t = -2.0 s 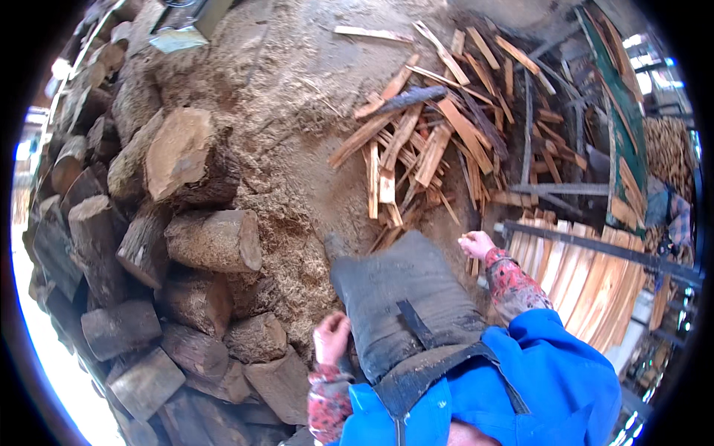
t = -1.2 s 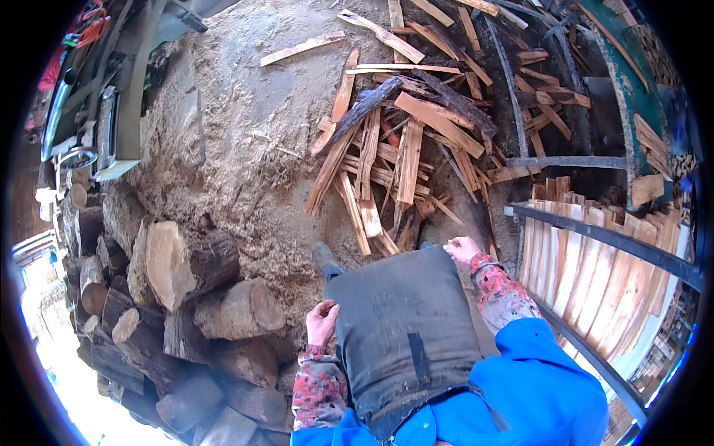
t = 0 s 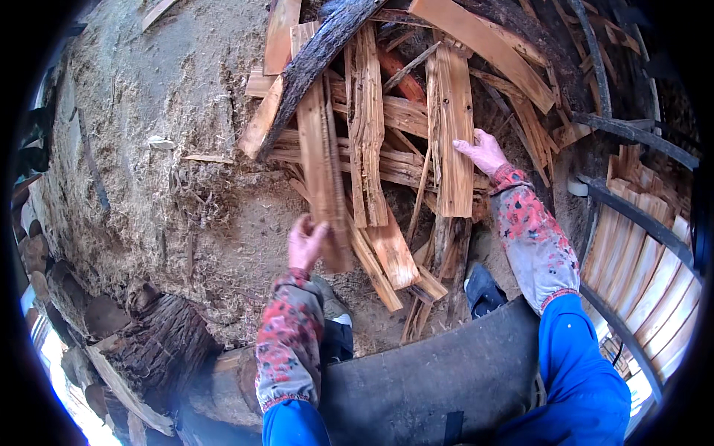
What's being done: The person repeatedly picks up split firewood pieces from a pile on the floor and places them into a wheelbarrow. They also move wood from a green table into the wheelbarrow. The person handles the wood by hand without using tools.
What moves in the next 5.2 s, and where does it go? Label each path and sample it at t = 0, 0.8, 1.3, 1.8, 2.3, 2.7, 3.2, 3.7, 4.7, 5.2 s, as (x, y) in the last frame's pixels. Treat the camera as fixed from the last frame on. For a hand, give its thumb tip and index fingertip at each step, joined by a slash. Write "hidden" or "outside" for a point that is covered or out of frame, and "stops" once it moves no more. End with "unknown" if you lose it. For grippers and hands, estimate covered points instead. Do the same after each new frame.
bundle of pale split planks: (374, 151) (381, 156) (380, 159) (395, 185) (424, 221) (426, 230) (405, 214) (431, 250) outside hidden
left hand: (323, 224)/(311, 216) (338, 214)/(345, 216) (352, 216)/(356, 210) (370, 273)/(374, 262) (417, 330)/(416, 314) (401, 319)/(419, 306) (371, 276)/(383, 264) (430, 353)/(417, 327) outside unknown
right hand: (455, 141)/(465, 133) (450, 150)/(457, 150) (427, 178)/(431, 173) (452, 244)/(447, 219) (495, 310)/(498, 264) (496, 307)/(494, 261) (463, 269)/(458, 232) (499, 347)/(505, 289) outside unknown

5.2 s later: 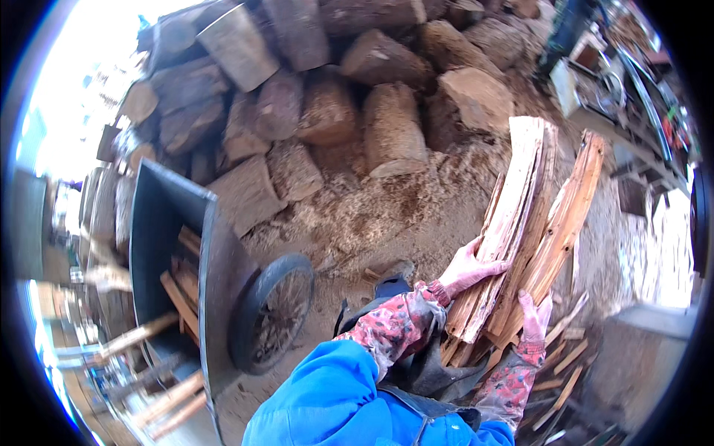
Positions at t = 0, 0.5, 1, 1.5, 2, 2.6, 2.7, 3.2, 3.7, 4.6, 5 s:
bundle of pale split planks: (524, 236) (368, 268) (182, 307) (190, 277) (195, 284) (195, 284) (195, 284) (195, 284) (195, 284) hidden hidden
thin wooden stick: hidden hidden hidden (199, 299) (213, 292) (205, 282) (204, 282) (196, 291) hidden hidden hidden
pale split wood piece: hidden hidden hidden (216, 298) (220, 291) (190, 337) (184, 337) (194, 327) (194, 327) hidden hidden
left hand: (508, 266)/(493, 239) (341, 409)/(312, 342) (193, 373)/(186, 355) (200, 320)/(200, 315) (203, 309)/(208, 310) (191, 371)/(187, 363) (191, 367)/(182, 364) (221, 355)/(222, 355) (206, 345)/(205, 341) (309, 317)/(310, 312) (344, 315)/(343, 310)
right hand: (524, 291)/(540, 277) (409, 385)/(440, 341) (193, 379)/(178, 341) (208, 319)/(201, 296) (223, 308)/(210, 290) (222, 297)/(212, 291) (221, 297)/(211, 292) (210, 304)/(201, 303) (211, 307)/(202, 294) (419, 375)/(421, 375) (408, 376)/(408, 377)

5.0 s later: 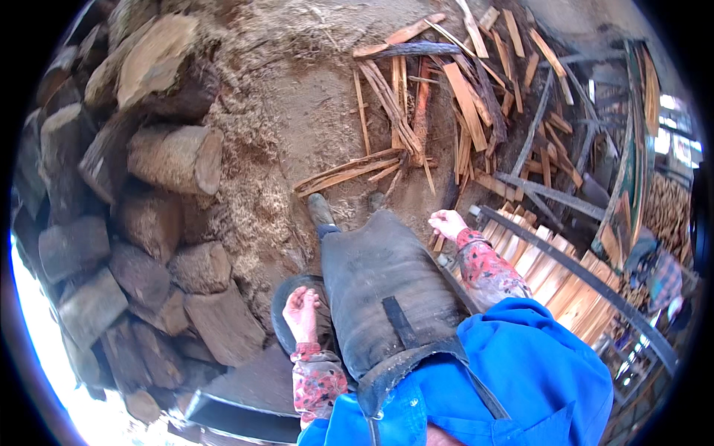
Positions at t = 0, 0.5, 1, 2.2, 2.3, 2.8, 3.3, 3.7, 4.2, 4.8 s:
bundle of rough wood strips: (385, 117) (385, 117) (385, 117) (372, 119) (371, 118) (374, 118) (371, 118) (377, 118) (376, 116) (372, 132)
left hand: (309, 292)/(306, 288) (320, 220)/(312, 215) (340, 190)/(334, 169) (336, 149)/(323, 137) (346, 141)/(333, 133) (363, 128)/(350, 122) (366, 120)/(359, 119) (370, 122)/(365, 122) (370, 122)/(368, 122) (367, 140)/(372, 141)
right hand: (428, 222)/(431, 221) (405, 211)/(411, 210) (390, 191)/(404, 190) (420, 132)/(432, 133) (414, 131)/(426, 131) (450, 136)/(456, 135) (407, 114)/(410, 119) (394, 123)/(404, 123) (386, 127)/(392, 123) (383, 152)/(385, 149)

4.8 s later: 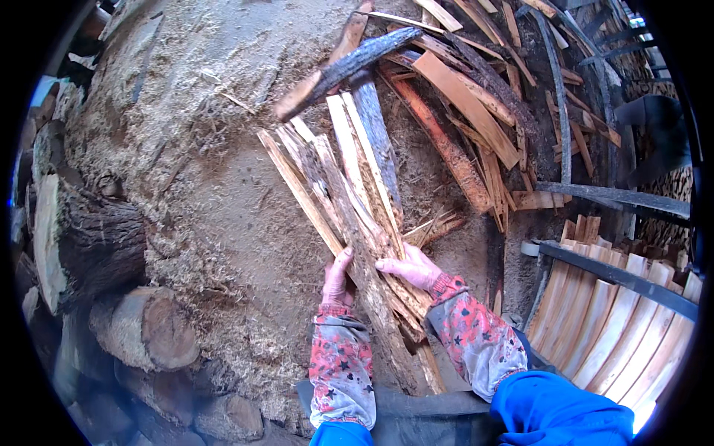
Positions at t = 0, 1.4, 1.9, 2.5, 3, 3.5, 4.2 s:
bundle of rough wood strips: (351, 217) (89, 219) (127, 317) (106, 435) outside outside outside

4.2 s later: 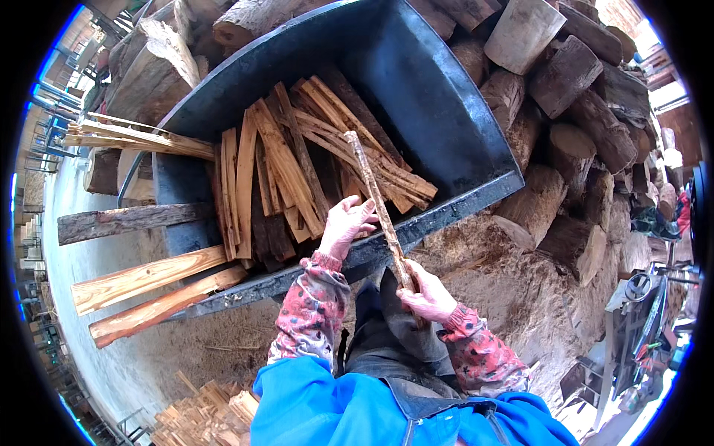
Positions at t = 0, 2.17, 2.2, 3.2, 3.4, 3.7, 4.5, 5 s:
long bark-edged wood strip: (379, 212) (322, 176) (320, 178) hidden hidden hidden hidden hidden
left hand: (368, 202)/(364, 200) (356, 197)/(330, 190) (356, 200)/(329, 191) (321, 216)/(313, 208) (357, 185)/(353, 173) (464, 188)/(465, 179) (528, 290)/(527, 288) (544, 322)/(544, 320)
right hand: (398, 292)/(401, 261) (373, 272)/(378, 252) (373, 278)/(378, 257) (419, 275)/(422, 262) (430, 266)/(432, 258) (444, 297)/(442, 298) (468, 359)/(460, 363) (465, 389)/(456, 388)

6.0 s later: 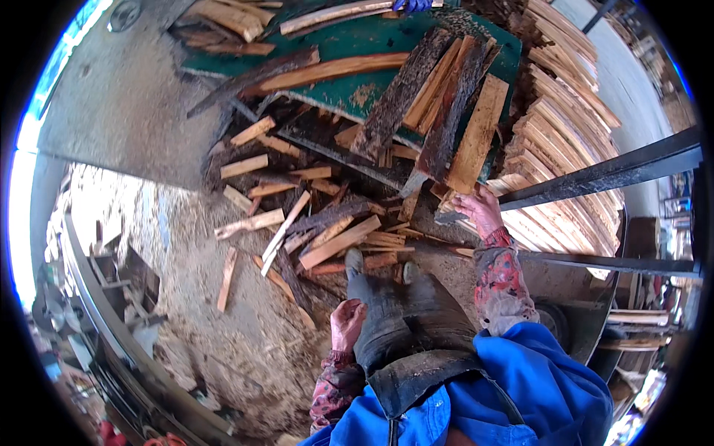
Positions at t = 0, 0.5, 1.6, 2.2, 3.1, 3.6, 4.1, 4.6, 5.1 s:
reddish-orange wood slab: (351, 264) (351, 264) (351, 264) (351, 264) (357, 277) (356, 293) (287, 265) (345, 141) (404, 122)
left hand: (362, 305)/(360, 301) (293, 279)/(292, 277) (344, 325)/(344, 325) (364, 293)/(363, 291) (371, 296)/(373, 297) (365, 310)/(372, 307) (335, 309)/(325, 295) (351, 216)/(356, 202) (320, 244)/(322, 229)
right hand: (465, 195)/(465, 187) (488, 187)/(470, 195) (409, 297)/(412, 294) (378, 268)/(376, 254) (377, 280)/(386, 277) (391, 311)/(399, 302) (378, 323)/(379, 303) (371, 262)/(376, 241) (401, 222)/(411, 211)

